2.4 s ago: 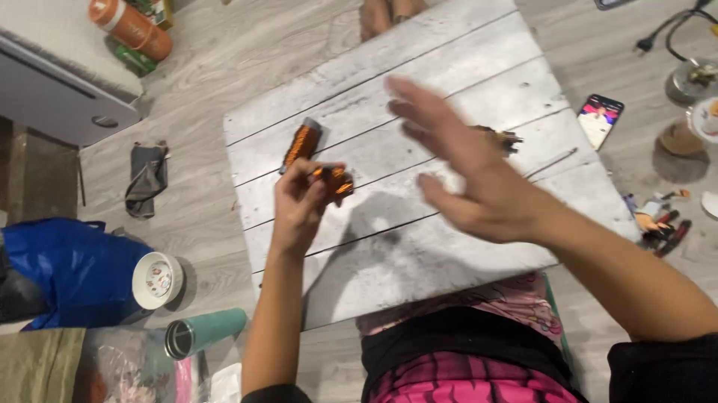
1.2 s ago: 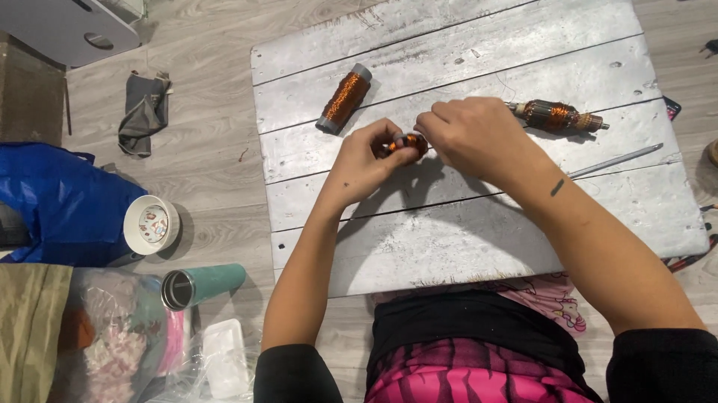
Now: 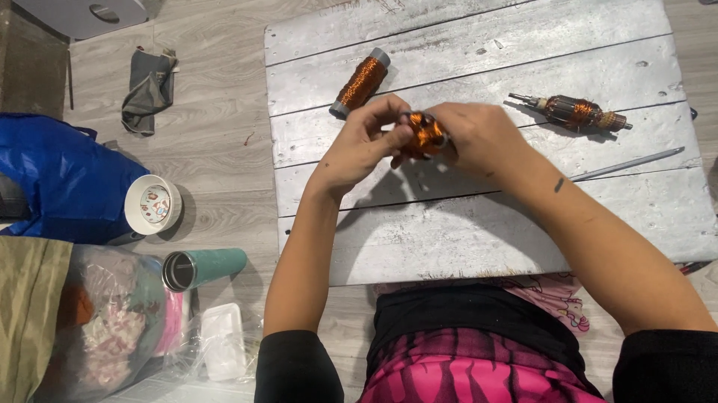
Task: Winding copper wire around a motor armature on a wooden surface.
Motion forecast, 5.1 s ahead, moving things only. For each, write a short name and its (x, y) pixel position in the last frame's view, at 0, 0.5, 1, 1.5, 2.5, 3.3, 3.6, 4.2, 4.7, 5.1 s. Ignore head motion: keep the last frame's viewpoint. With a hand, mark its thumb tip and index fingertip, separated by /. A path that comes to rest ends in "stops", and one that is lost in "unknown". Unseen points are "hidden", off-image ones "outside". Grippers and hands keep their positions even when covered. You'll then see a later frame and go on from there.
small copper-wound ring core: (423, 134) (420, 141) (410, 118) (400, 97) (402, 99) (410, 160) (397, 115) (394, 88) (383, 78) (374, 77)
left hand: (417, 128)/(414, 122) (428, 143)/(418, 137) (416, 121)/(403, 118) (380, 100)/(385, 95) (404, 103)/(390, 102) (417, 169)/(406, 154) (413, 123)/(394, 116) (388, 95)/(383, 93) (374, 84)/(372, 92) (362, 84)/(365, 84)
right hand: (428, 123)/(429, 123) (440, 113)/(439, 107) (432, 122)/(432, 120) (426, 134)/(420, 133) (423, 136)/(426, 141) (438, 117)/(441, 124) (434, 122)/(437, 131) (522, 64)/(477, 55) (490, 116)/(474, 99) (481, 115)/(466, 114)

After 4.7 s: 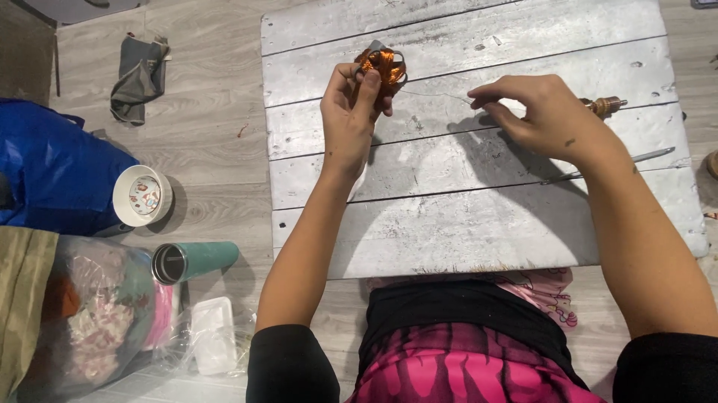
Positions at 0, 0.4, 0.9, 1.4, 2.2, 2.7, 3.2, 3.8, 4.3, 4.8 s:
small copper-wound ring core: (384, 71) (374, 69) (385, 76) (370, 69) (326, 57) (217, 57) (127, 82) (186, 58) (320, 83) (222, 60)
left hand: (375, 76)/(371, 84) (363, 75)/(365, 76) (377, 81)/(375, 87) (363, 73)/(362, 79) (316, 64)/(320, 67) (203, 69)/(210, 51) (107, 104)/(120, 79) (170, 72)/(181, 63) (312, 86)/(311, 91) (201, 67)/(214, 58)
right hand: (487, 112)/(472, 95) (478, 111)/(463, 110) (465, 113)/(466, 105) (503, 74)/(493, 63) (496, 133)/(483, 140) (495, 120)/(461, 106) (482, 110)/(484, 89) (480, 113)/(470, 109) (530, 157)/(514, 158) (594, 130)/(578, 143)

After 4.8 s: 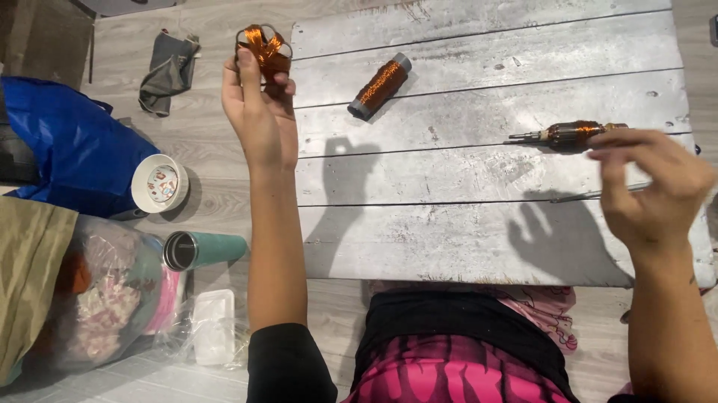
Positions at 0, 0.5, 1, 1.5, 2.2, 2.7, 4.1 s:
small copper-wound ring core: (264, 53) (384, 62) (438, 96) (421, 138) (412, 91) (422, 146) (390, 104)
left hand: (245, 57)/(256, 50) (378, 70)/(362, 70) (415, 98)/(418, 94) (426, 147)/(413, 140) (397, 87)/(396, 93) (431, 158)/(417, 148) (380, 97)/(384, 98)
right hand: (612, 150)/(595, 162) (408, 101)/(403, 69) (453, 122)/(437, 127) (453, 129)/(457, 131) (435, 143)/(432, 136) (444, 131)/(459, 147) (448, 147)/(443, 103)

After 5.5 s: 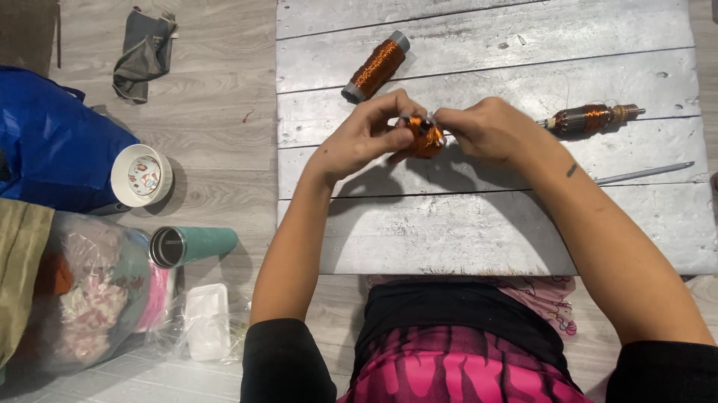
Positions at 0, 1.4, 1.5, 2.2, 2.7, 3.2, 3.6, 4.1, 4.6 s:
small copper-wound ring core: (421, 135) (387, 77) (385, 75) (394, 71) stops
left hand: (418, 134)/(409, 129) (389, 79)/(375, 86) (384, 80)/(372, 84) (395, 75)/(381, 81) stops
right hand: (448, 121)/(436, 119) (539, 97)/(502, 65) (521, 109)/(494, 83) (498, 128)/(489, 116) (500, 131)/(493, 125) (500, 137)/(495, 127) (500, 140)/(492, 134) (497, 127)/(495, 124) (496, 126)/(494, 118)

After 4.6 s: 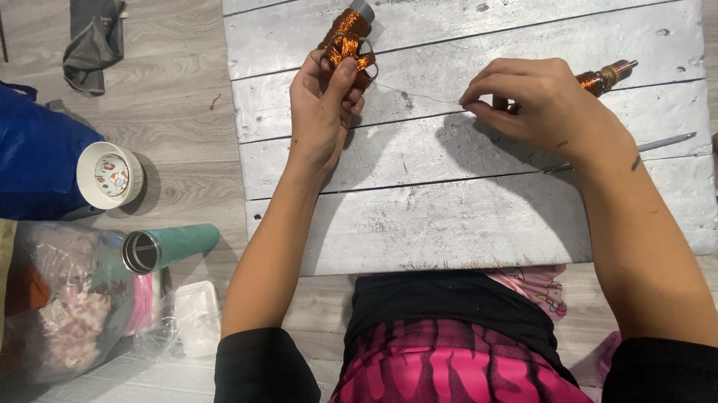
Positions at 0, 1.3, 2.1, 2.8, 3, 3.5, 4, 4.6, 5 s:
small copper-wound ring core: (350, 62) (349, 60) (362, 69) (356, 70) (351, 66) stops
left hand: (352, 64)/(336, 72) (351, 64)/(334, 71) (369, 80)/(357, 67) (361, 77)/(342, 69) (354, 73)/(332, 73) stops
right hand: (473, 108)/(470, 101) (463, 95)/(462, 88) (465, 116)/(464, 116) (475, 102)/(456, 93) (480, 113)/(451, 107) (476, 134)/(459, 122) (474, 128)/(460, 120) (477, 112)/(469, 107) (483, 105)/(464, 119)

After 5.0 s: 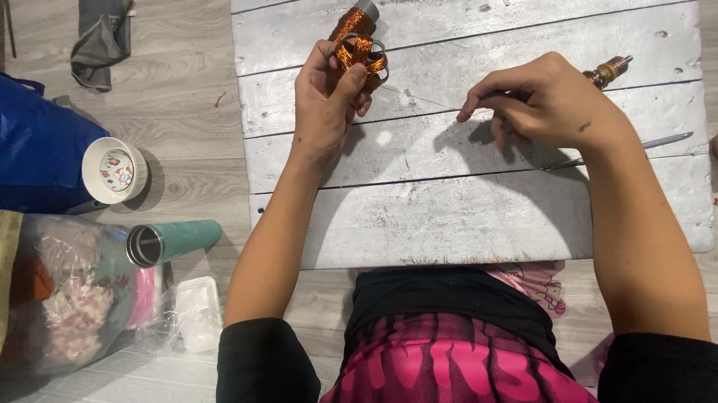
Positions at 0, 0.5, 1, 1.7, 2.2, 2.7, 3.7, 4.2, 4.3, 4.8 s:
small copper-wound ring core: (360, 62) (359, 61) (369, 65) (365, 65) (365, 65) (361, 62) (511, 214) (430, 100) (391, 74) (352, 44)
left hand: (366, 68)/(346, 70) (363, 69)/(345, 69) (373, 73)/(356, 69) (370, 73)/(351, 71) (373, 76)/(357, 63) (367, 71)/(353, 62) (516, 223)/(515, 231) (441, 126)/(410, 102) (405, 95)/(375, 75) (351, 55)/(334, 58)
right hand: (488, 105)/(469, 119) (478, 115)/(471, 91) (482, 84)/(482, 74) (493, 90)/(489, 76) (488, 90)/(491, 70) (489, 97)/(479, 89) (480, 101)/(470, 122) (484, 102)/(476, 96) (486, 101)/(467, 86) (473, 102)/(461, 103)

